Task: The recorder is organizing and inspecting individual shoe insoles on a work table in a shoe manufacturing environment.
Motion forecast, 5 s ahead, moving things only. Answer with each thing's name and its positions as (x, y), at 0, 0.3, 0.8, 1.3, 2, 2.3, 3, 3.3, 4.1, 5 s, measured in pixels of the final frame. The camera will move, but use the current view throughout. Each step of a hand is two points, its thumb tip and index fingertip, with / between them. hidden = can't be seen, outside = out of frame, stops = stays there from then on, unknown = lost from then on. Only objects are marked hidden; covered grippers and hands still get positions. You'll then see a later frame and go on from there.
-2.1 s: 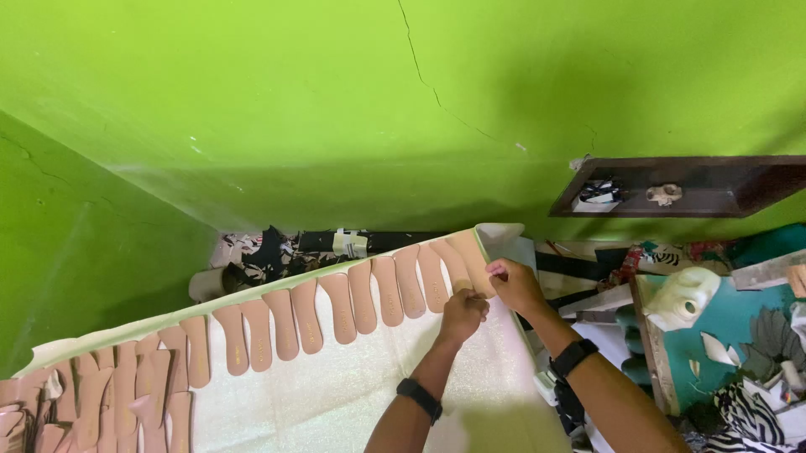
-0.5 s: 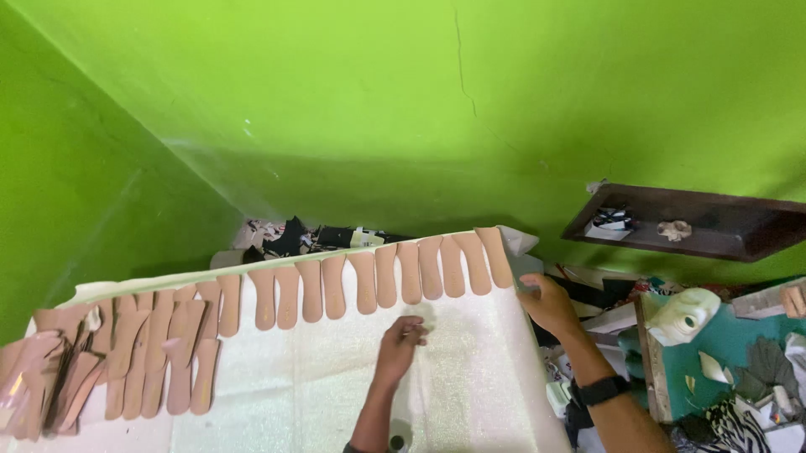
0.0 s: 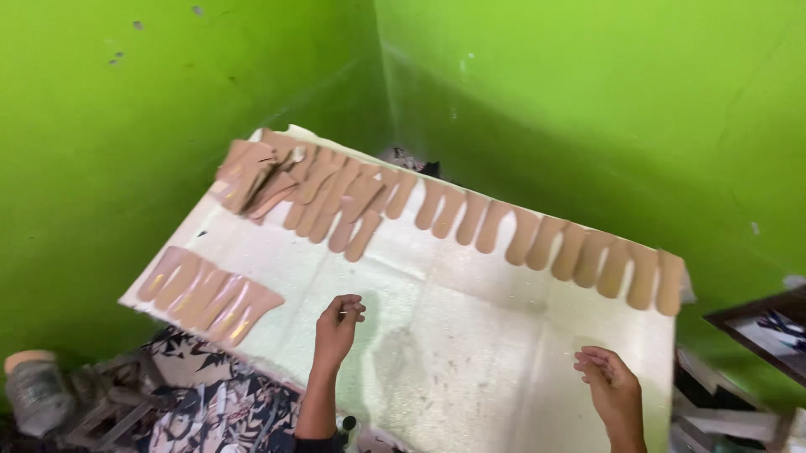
tan insole with gold logo: (248, 179) (248, 179) (248, 179) (248, 179) (248, 179) (248, 179) (262, 177) (254, 174) (244, 181) (216, 171)
left hand: (356, 309)/(358, 302) (246, 364)/(251, 354) (127, 401)/(135, 391) (111, 308)/(121, 304) (144, 205)/(154, 197) (176, 173)/(183, 173) (255, 187)/(256, 180) (247, 183)/(252, 171) (241, 177)/(242, 170) (213, 166)/(213, 166)
right hand: (584, 360)/(583, 352) (451, 363)/(451, 356) (306, 344)/(304, 336) (275, 270)/(274, 263) (253, 227)/(258, 223) (232, 197)/(236, 195) (248, 183)/(266, 180) (246, 174)/(257, 176) (248, 179)/(249, 183) (235, 173)/(242, 173)

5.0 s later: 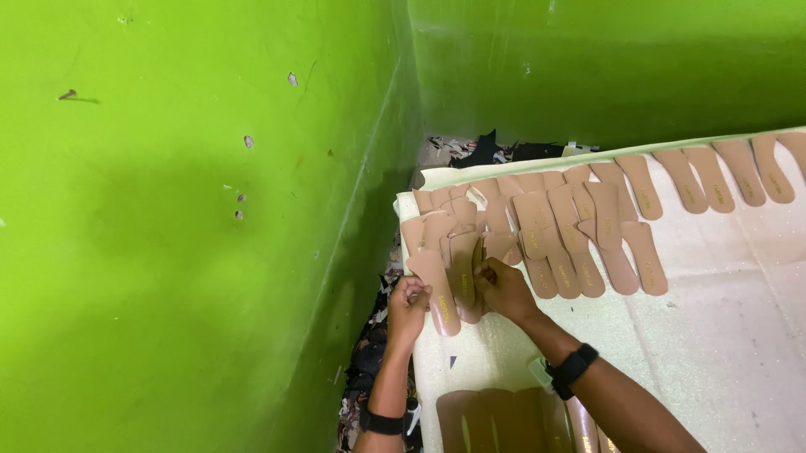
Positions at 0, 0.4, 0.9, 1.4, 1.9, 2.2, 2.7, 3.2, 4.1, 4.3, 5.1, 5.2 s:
tan insole with gold logo: (436, 291) (471, 296) (626, 352) outside outside outside outside outside outside outside outside outside
left hand: (429, 287)/(426, 287) (473, 303)/(461, 292) (625, 357)/(613, 342) outside outside outside outside outside outside outside outside outside
right hand: (478, 279)/(478, 273) (492, 320)/(494, 318) (646, 399)/(648, 397) outside outside outside outside outside outside outside outside outside

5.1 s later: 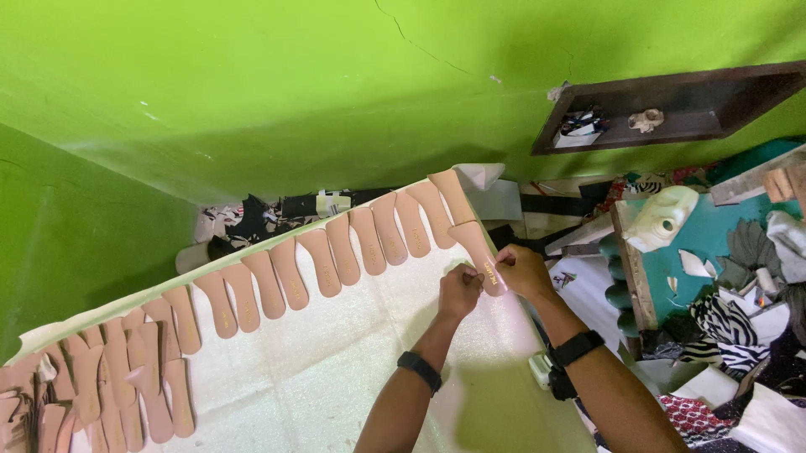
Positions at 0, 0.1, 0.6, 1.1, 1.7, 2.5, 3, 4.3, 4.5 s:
left hand: (482, 276)/(477, 278) (482, 275)/(477, 279) (470, 277)/(464, 280) (280, 428)/(286, 419) outside outside outside outside outside
right hand: (498, 267)/(499, 262) (499, 266)/(500, 261) (500, 272)/(505, 268) (518, 350)/(518, 339) outside outside outside outside outside/(3, 412)

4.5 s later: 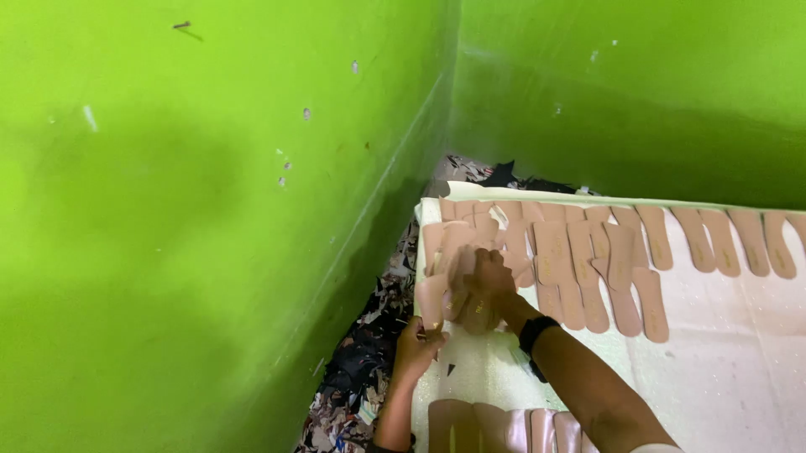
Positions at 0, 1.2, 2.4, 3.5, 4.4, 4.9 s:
tan insole with gold logo: (474, 299) (488, 317) (547, 336) outside outside outside
tan insole with gold logo: (432, 301) (450, 283) (469, 295) (469, 295) hidden hidden
left hand: (444, 332)/(434, 327) (465, 312)/(463, 307) (538, 354)/(536, 350) outside outside outside
right hand: (467, 276)/(475, 254) (496, 304)/(489, 296) (562, 332)/(557, 323) outside outside outside

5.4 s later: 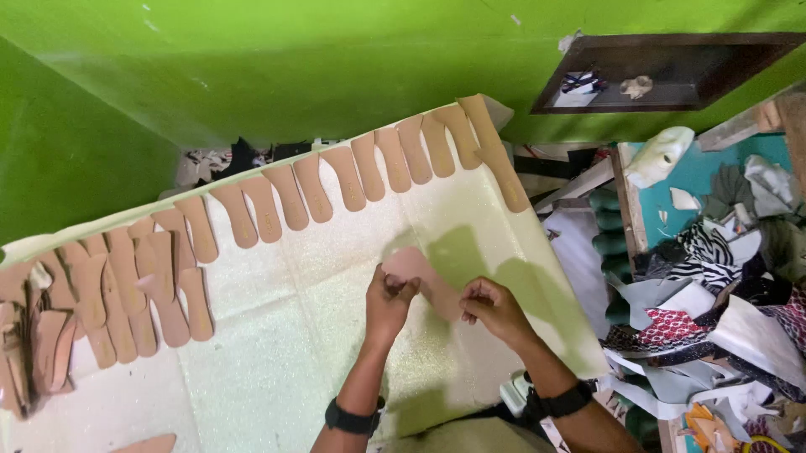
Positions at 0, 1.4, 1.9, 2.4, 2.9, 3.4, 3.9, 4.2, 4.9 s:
tan insole with gold logo: (426, 282) (491, 161) (489, 161) (492, 162) (493, 163) (495, 165) (497, 170) (497, 170) hidden
left hand: (415, 274)/(405, 259) (475, 167)/(466, 169) (474, 166)/(467, 169) (478, 167)/(471, 169) (481, 167)/(474, 170) (483, 168)/(475, 171) (471, 184)/(467, 185) (443, 229)/(445, 224) outside
right hand: (463, 296)/(466, 293) (497, 211)/(491, 204) (495, 210)/(489, 202) (497, 213)/(493, 205) (495, 215)/(493, 205) (497, 220)/(496, 208) (507, 236)/(502, 227) (498, 256)/(490, 248) (389, 340)/(380, 329)

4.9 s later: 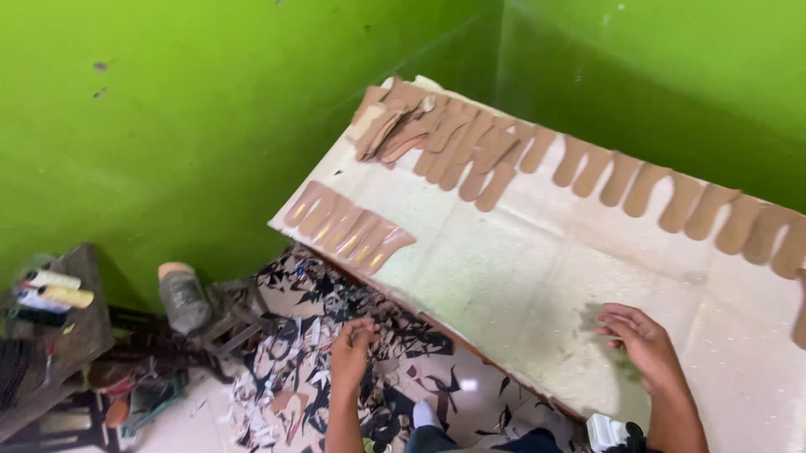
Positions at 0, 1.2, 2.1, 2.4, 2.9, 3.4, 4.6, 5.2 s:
tan insole with gold logo: (375, 131) (375, 131) (373, 118) (371, 117) (359, 120) (331, 115) (324, 117) (342, 131)
left hand: (369, 328)/(373, 321) (270, 199)/(274, 198) (289, 161)/(291, 163) (306, 190)/(306, 190) (296, 152)/(300, 154) (321, 110)/(330, 109) (328, 78)/(347, 85) (334, 118)/(343, 130)
right hand: (612, 317)/(604, 306) (392, 181)/(393, 175) (368, 134)/(373, 136) (361, 128)/(374, 130) (357, 131)/(360, 132) (335, 127)/(338, 128) (318, 144)/(316, 157) (329, 158)/(326, 171)

